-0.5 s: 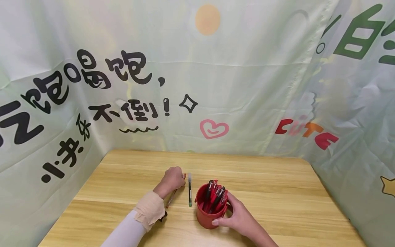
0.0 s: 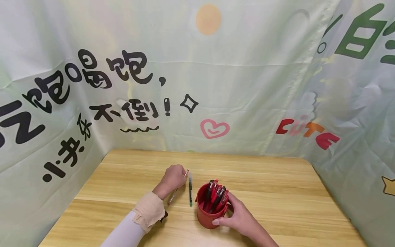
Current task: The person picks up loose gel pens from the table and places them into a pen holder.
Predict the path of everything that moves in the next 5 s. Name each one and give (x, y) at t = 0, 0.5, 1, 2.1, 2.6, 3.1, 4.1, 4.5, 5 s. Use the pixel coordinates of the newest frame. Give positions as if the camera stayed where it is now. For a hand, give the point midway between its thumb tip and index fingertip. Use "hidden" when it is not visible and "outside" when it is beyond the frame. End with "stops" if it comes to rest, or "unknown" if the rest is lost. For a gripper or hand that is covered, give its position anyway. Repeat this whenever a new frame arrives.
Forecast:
red gel pen with clear barrel: (178, 187) (182, 185) (193, 172) (205, 173) (211, 174) (218, 178) (221, 194) (220, 196) (220, 198)
left hand: (185, 180) (193, 175) (199, 172) (214, 171) (220, 173) (223, 180) (227, 196) (227, 196) (225, 200)

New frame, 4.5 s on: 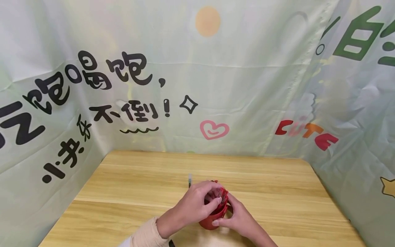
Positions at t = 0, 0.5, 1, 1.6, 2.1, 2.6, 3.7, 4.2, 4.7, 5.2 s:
dark green gel pen with translucent cap: (190, 183) (190, 183) (190, 183) (190, 183) (190, 183) (190, 183) (190, 183) (190, 183) (190, 183) (193, 192)
left hand: (226, 196) (224, 201) (223, 202) (225, 202) (226, 200) (225, 190) (205, 165) (196, 168) (191, 179) (191, 179)

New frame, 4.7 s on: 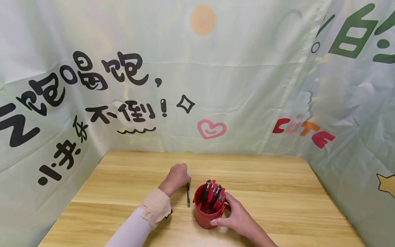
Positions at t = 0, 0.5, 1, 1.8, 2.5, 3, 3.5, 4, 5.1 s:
dark green gel pen with translucent cap: (188, 191) (188, 191) (177, 192) (178, 186) (184, 183) (193, 171) (199, 169) (205, 177) (206, 201)
left hand: (189, 179) (189, 179) (187, 179) (188, 176) (199, 164) (205, 161) (213, 164) (219, 174) (219, 201)

